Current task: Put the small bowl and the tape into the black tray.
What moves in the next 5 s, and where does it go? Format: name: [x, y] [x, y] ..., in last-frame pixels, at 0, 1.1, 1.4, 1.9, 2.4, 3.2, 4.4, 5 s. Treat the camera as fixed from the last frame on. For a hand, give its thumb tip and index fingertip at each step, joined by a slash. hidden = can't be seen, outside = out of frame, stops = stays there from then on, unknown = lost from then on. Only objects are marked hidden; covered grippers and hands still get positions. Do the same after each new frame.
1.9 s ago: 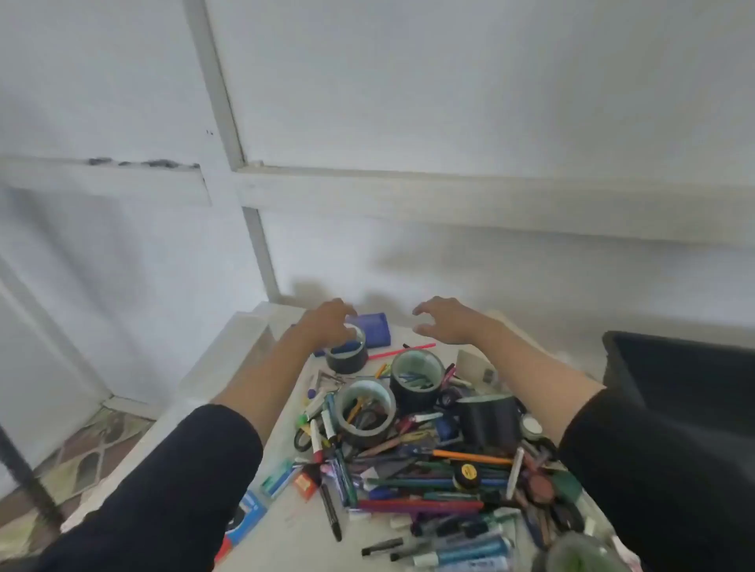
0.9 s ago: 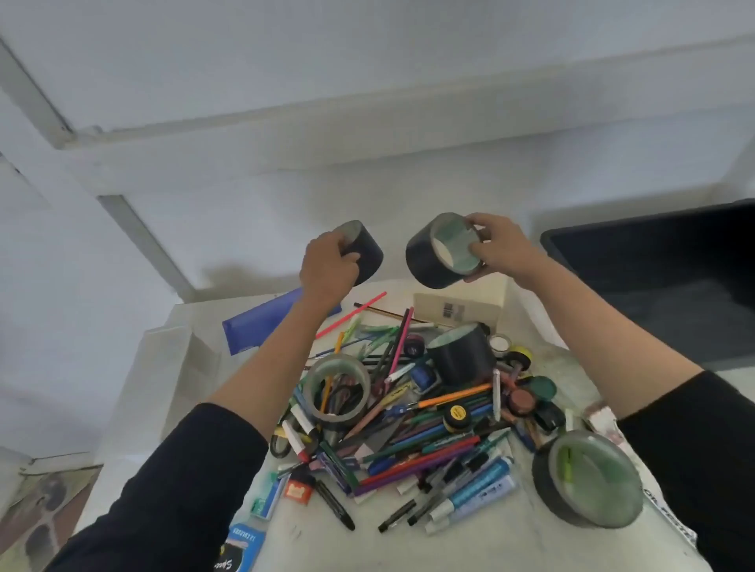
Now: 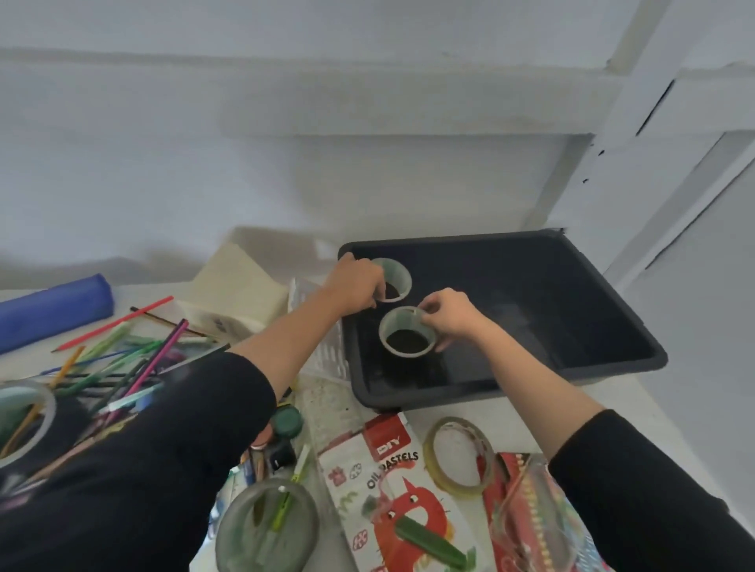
black tape roll: [407, 339] [402, 330] [402, 330] [402, 330] [402, 330] [402, 330] [393, 329] [389, 329]
black tape roll: [21, 427] [21, 427] [21, 422] [21, 412] [181, 319] [450, 271] [435, 280] [435, 280]
black tape roll: [220, 377] [220, 377] [220, 377] [202, 367] [291, 285] [461, 331] [445, 326] [452, 326]
left hand: [375, 300]/[383, 293] [249, 309]/[272, 310] [87, 401]/[70, 346] [53, 432]/[29, 366] [202, 328]/[177, 258] [462, 298]/[464, 252] [414, 346]/[425, 285] [414, 321]/[422, 280]
right hand: [421, 317]/[417, 313] [292, 328]/[291, 326] [180, 380]/[188, 332] [171, 392]/[199, 360] [276, 310]/[302, 287] [489, 353]/[494, 330] [460, 352]/[459, 319] [474, 311]/[472, 307]

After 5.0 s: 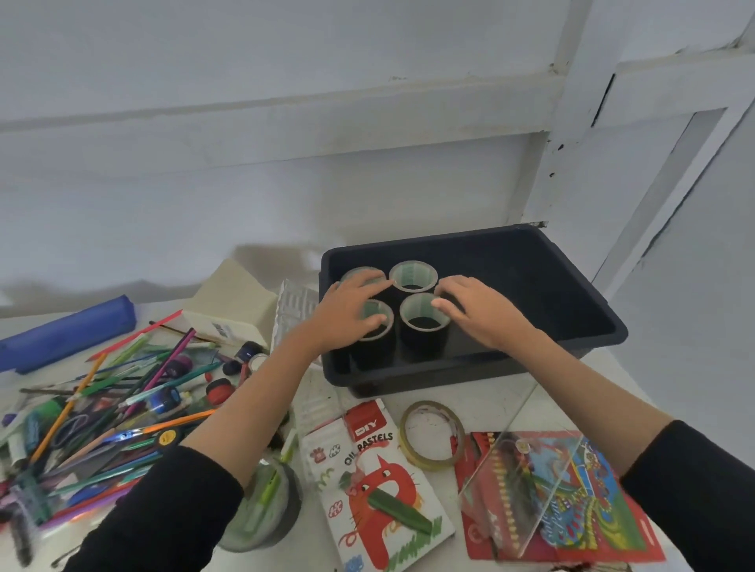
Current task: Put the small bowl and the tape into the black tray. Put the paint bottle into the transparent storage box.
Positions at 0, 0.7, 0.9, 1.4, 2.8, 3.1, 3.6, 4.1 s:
wide black tape roll: [260, 505] [269, 496] [267, 497] [275, 428] [462, 274] stops
thin yellowish tape roll: [432, 434] [431, 432] [422, 427] [404, 387] [466, 329] [464, 328] [477, 325] [472, 325]
left hand: [383, 314]/[390, 277] [268, 542]/[285, 444] [253, 555]/[279, 450] [273, 471]/[278, 375] [475, 292]/[463, 255] [467, 291]/[453, 261] [428, 269]/[428, 250] [181, 351]/[192, 335]
right hand: [434, 299]/[437, 297] [413, 456]/[422, 443] [412, 450]/[418, 436] [391, 404]/[398, 396] [486, 348]/[477, 338] [485, 350]/[479, 332] [452, 299]/[460, 307] [223, 391]/[240, 397]

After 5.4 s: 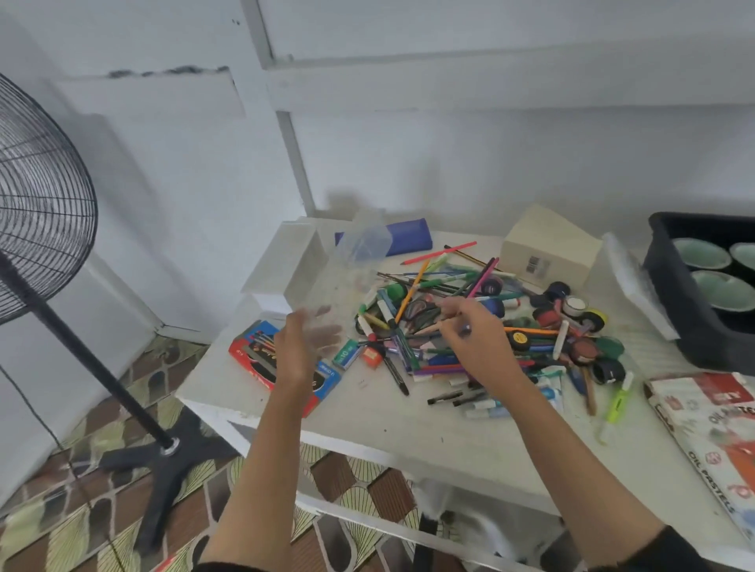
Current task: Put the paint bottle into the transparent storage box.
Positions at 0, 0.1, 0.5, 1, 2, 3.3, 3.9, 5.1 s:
transparent storage box: [348, 274] [366, 288] [413, 375] [458, 431] [464, 436] [444, 447] stops
black paint bottle: [608, 370] [608, 370] [608, 370] [608, 370] [604, 372] [387, 432] [395, 431] [395, 431]
orange paint bottle: [373, 355] [373, 355] [373, 355] [373, 355] [373, 355] [373, 355] [372, 356] [394, 404]
left hand: [299, 310]/[331, 311] [305, 314]/[345, 323] [338, 332]/[369, 363] [393, 466]/[402, 398] [416, 448]/[405, 381] [410, 449]/[393, 381] [403, 448]/[386, 385] [405, 451]/[386, 383]
right hand: [440, 320]/[436, 301] [441, 303]/[457, 263] [493, 322]/[483, 319] [548, 382]/[544, 404] [617, 383]/[611, 362] [392, 419]/[388, 406] [379, 353]/[356, 342] [401, 412]/[382, 391]

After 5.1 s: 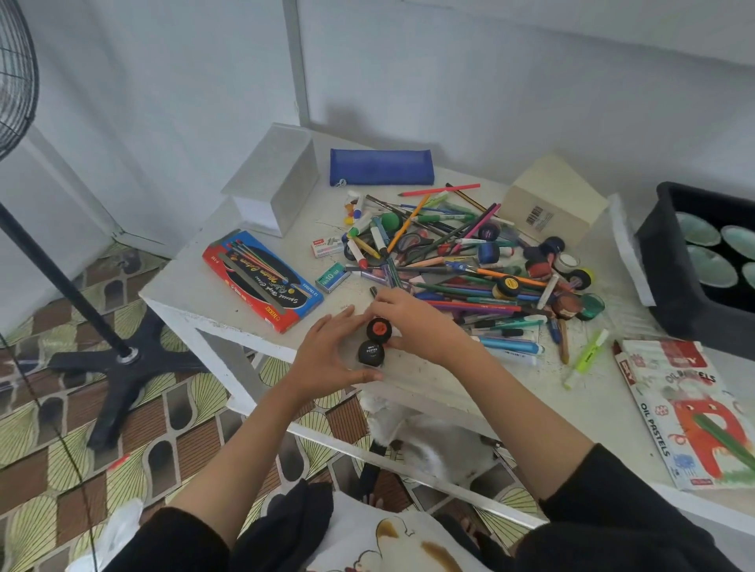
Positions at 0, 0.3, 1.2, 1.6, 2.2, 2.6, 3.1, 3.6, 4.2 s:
yellow paint bottle: [507, 287] [507, 287] [433, 318] [409, 362] stops
brown paint bottle: [566, 304] [566, 304] [566, 304] [566, 304] [569, 304] [570, 303] [568, 309] [445, 334] [417, 338]
left hand: [387, 373]/[373, 308] [387, 373]/[373, 308] [399, 373]/[390, 308] stops
right hand: [383, 339]/[367, 316] [398, 329]/[393, 303] [424, 328]/[428, 308] [407, 366]/[399, 352] [563, 301]/[567, 285] [561, 312]/[574, 290] [555, 301]/[573, 295] [444, 352]/[437, 322] [421, 352]/[411, 327]

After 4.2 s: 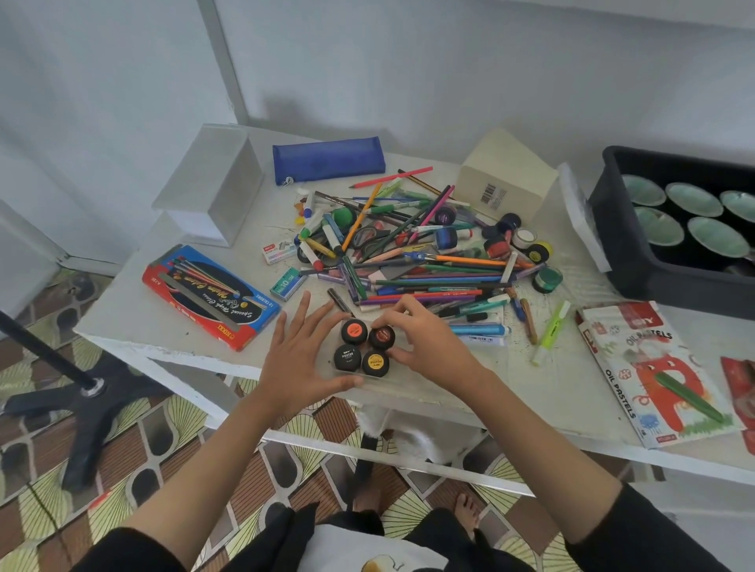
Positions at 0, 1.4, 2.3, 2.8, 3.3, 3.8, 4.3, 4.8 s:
teal paint bottle: [546, 280] [545, 274] [413, 357] [404, 367] stops
blue paint bottle: [446, 238] [446, 238] [446, 238] [446, 238] [444, 239] [433, 290] [415, 341] [408, 340]
right hand: [386, 350]/[373, 326] [527, 283]/[543, 267] [399, 372]/[397, 345] [412, 331]/[406, 323] [452, 247]/[443, 225] [430, 302]/[426, 277] [416, 354]/[399, 331] [416, 343]/[394, 323]

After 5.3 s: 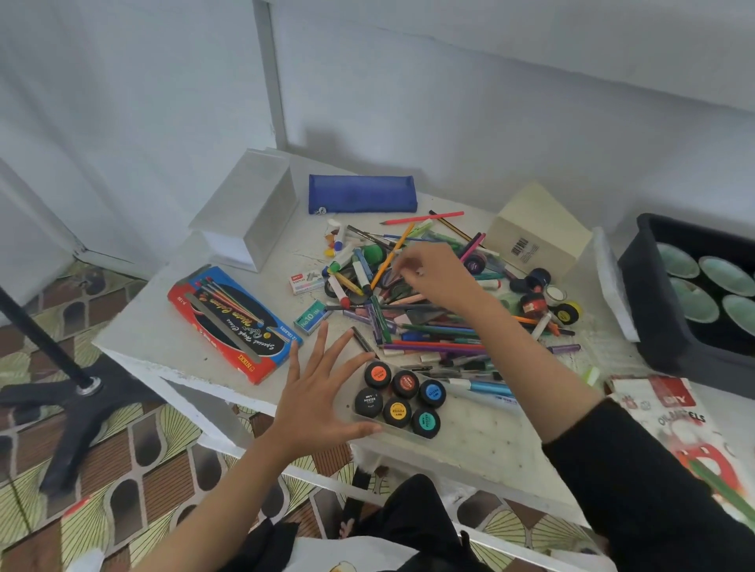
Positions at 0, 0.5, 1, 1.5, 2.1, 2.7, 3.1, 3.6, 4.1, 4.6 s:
green paint bottle: [373, 254] [373, 253] [398, 261] [463, 374] [455, 432] stops
red paint bottle: [533, 304] [533, 304] [533, 304] [533, 304] [533, 304] [531, 300] [529, 298] [488, 397] [462, 403] [461, 403]
right hand: [405, 269]/[393, 274] [378, 257]/[367, 237] [389, 268]/[405, 259] [453, 382]/[453, 369] [445, 416]/[444, 411] [521, 306]/[532, 286] [523, 305]/[528, 293] [476, 410]/[472, 384] [463, 406]/[446, 382] [477, 370]/[473, 361]

